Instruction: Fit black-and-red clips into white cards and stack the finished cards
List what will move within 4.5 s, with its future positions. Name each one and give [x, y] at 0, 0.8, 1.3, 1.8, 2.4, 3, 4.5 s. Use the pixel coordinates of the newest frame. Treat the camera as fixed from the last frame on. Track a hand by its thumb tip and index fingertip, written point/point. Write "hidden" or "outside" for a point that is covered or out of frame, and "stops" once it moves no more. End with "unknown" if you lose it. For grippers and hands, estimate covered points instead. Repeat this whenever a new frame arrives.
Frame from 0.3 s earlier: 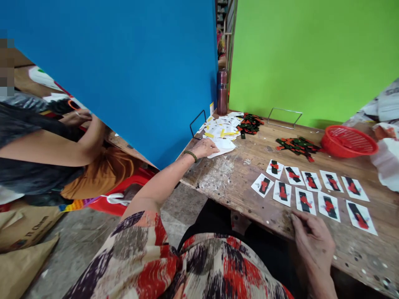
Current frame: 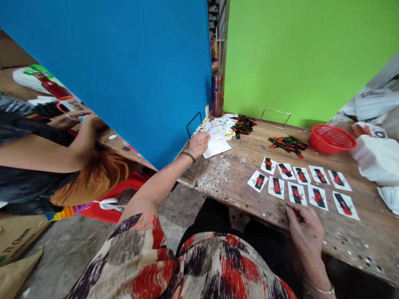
translucent white packaging bag: [224, 158] [249, 197] [260, 206] [247, 177] [248, 181] [236, 183] [260, 178]
translucent white packaging bag: [224, 158] [247, 196] [256, 201] [227, 159] [217, 151] stops
right hand: [289, 207]/[288, 206] [261, 196]/[263, 192] [268, 212]/[272, 217] [247, 186]/[253, 189] [237, 189]/[244, 195] [247, 191]/[248, 195] [262, 188]/[260, 186]

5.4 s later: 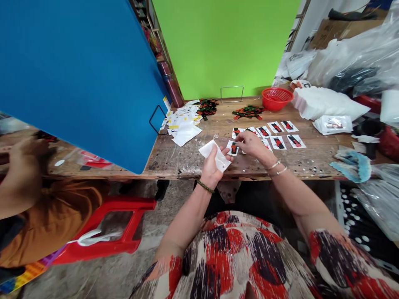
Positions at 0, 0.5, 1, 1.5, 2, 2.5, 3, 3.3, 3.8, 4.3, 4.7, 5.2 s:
translucent white packaging bag: [214, 154] [222, 155] [224, 156] [223, 156] [224, 156] [209, 153] [213, 149] [216, 147] [217, 149] [216, 146] [222, 148] [240, 159]
white card with black-and-red clip: [233, 149] [233, 149] [233, 149] [233, 149] [233, 146] [235, 137] [237, 156] [234, 162] [230, 158] [226, 152] [230, 153] [241, 161]
left hand: [214, 143]/[222, 148] [225, 143]/[229, 148] [225, 146]/[230, 148] [226, 147]/[230, 149] [228, 147]/[231, 149] [207, 142]/[214, 144] [209, 137]/[216, 138] [213, 135]/[221, 137] [220, 139]/[224, 139] [224, 141]/[228, 139] [227, 143]/[233, 140] [241, 155]/[239, 154]
right hand: [237, 144]/[234, 144] [231, 143]/[230, 143] [231, 142]/[231, 142] [231, 140]/[230, 141] [233, 148]/[230, 142] [234, 140]/[234, 133] [238, 155]/[246, 154] [232, 161]/[238, 159] [228, 156]/[236, 153] [228, 154]/[238, 150] [235, 154]/[244, 156] [245, 158]/[249, 155]

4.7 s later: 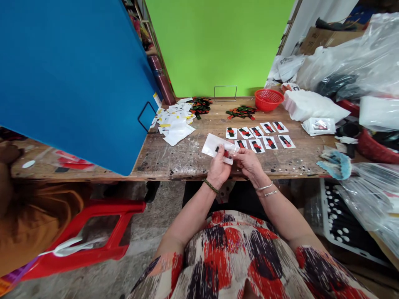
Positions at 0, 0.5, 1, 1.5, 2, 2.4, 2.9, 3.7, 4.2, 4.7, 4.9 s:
translucent white packaging bag: [217, 148] [233, 160] [238, 159] [264, 156] [291, 150] [307, 146] [327, 146] stops
white card with black-and-red clip: [224, 153] [236, 161] [239, 163] [271, 156] [297, 150] [310, 146] [327, 147] stops
blue and white rag: [335, 164] [335, 164] [335, 164] [335, 164] [335, 164] [335, 164] [335, 164] [307, 162] stops
left hand: [222, 143]/[228, 140] [236, 155]/[233, 154] [245, 156]/[238, 157] [267, 138]/[264, 145] [193, 132]/[190, 129] [187, 132]/[182, 135] unknown
right hand: [229, 154]/[238, 156] [239, 158]/[243, 155] [251, 150]/[249, 153] [275, 139]/[275, 142] unknown

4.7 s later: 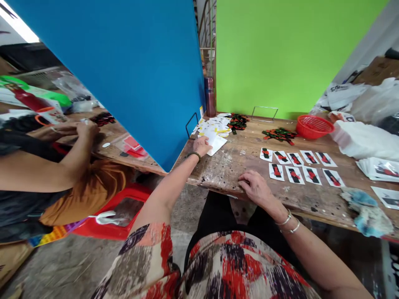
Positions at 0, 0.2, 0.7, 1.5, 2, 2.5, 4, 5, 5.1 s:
translucent white packaging bag: [215, 145] [214, 145] [208, 137] [254, 163] [256, 169] [271, 173] [249, 172] [253, 172] [254, 174]
left hand: [211, 147]/[208, 139] [211, 143]/[205, 135] [211, 136]/[214, 136] [257, 171]/[251, 165] [266, 183]/[260, 176] [263, 179]/[262, 177] [251, 163]/[257, 166] [261, 168]/[268, 168] [261, 170]/[266, 170]
right hand: [241, 181]/[239, 182] [240, 182]/[238, 183] [244, 173]/[245, 163] [257, 179]/[255, 174] [263, 180]/[265, 184] [264, 180]/[264, 185] [257, 178]/[262, 184] [265, 177]/[263, 175] [265, 180]/[263, 179]

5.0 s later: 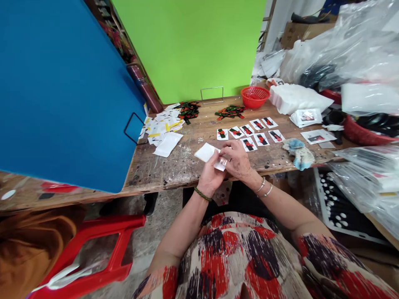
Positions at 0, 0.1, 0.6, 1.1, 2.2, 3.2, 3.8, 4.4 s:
translucent white packaging bag: [210, 156] [212, 158] [222, 152] [224, 151] [220, 150] [219, 151] [220, 153] [226, 155]
white card with black-and-red clip: [234, 147] [234, 147] [234, 147] [234, 145] [235, 164] [233, 158] stops
left hand: [216, 150]/[220, 148] [216, 152]/[220, 150] [223, 140]/[227, 144] [225, 139]/[229, 143] [218, 138]/[224, 139] [225, 144]/[227, 141] [227, 149]/[226, 141] [229, 148]/[233, 143]
right hand: [222, 157]/[219, 156] [222, 160]/[220, 160] [239, 140]/[237, 137] [237, 141]/[236, 140] [234, 160]/[239, 155] [230, 155]/[239, 148] [231, 157]/[238, 156] [234, 158]/[240, 159]

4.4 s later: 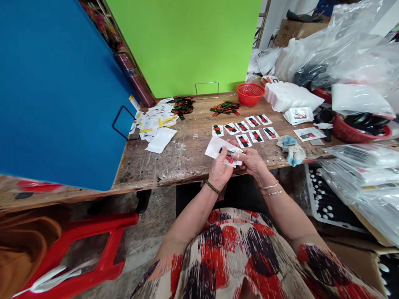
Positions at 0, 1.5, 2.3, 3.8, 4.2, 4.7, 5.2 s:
translucent white packaging bag: [221, 151] [233, 152] [235, 152] [243, 146] [242, 148] [242, 154] [242, 151]
white card with black-and-red clip: [229, 156] [233, 152] [236, 155] [244, 143] [243, 143] [246, 149] [246, 144]
left hand: [225, 145]/[229, 140] [237, 155]/[231, 150] [241, 161]/[237, 153] [242, 146]/[242, 145] [245, 142]/[242, 146] [244, 137]/[241, 140] [247, 136]/[241, 140]
right hand: [230, 155]/[235, 156] [248, 149]/[252, 150] [245, 157]/[247, 153] [247, 141]/[248, 143] [246, 143]/[249, 144] [246, 147]/[247, 148] [246, 145]/[248, 145]

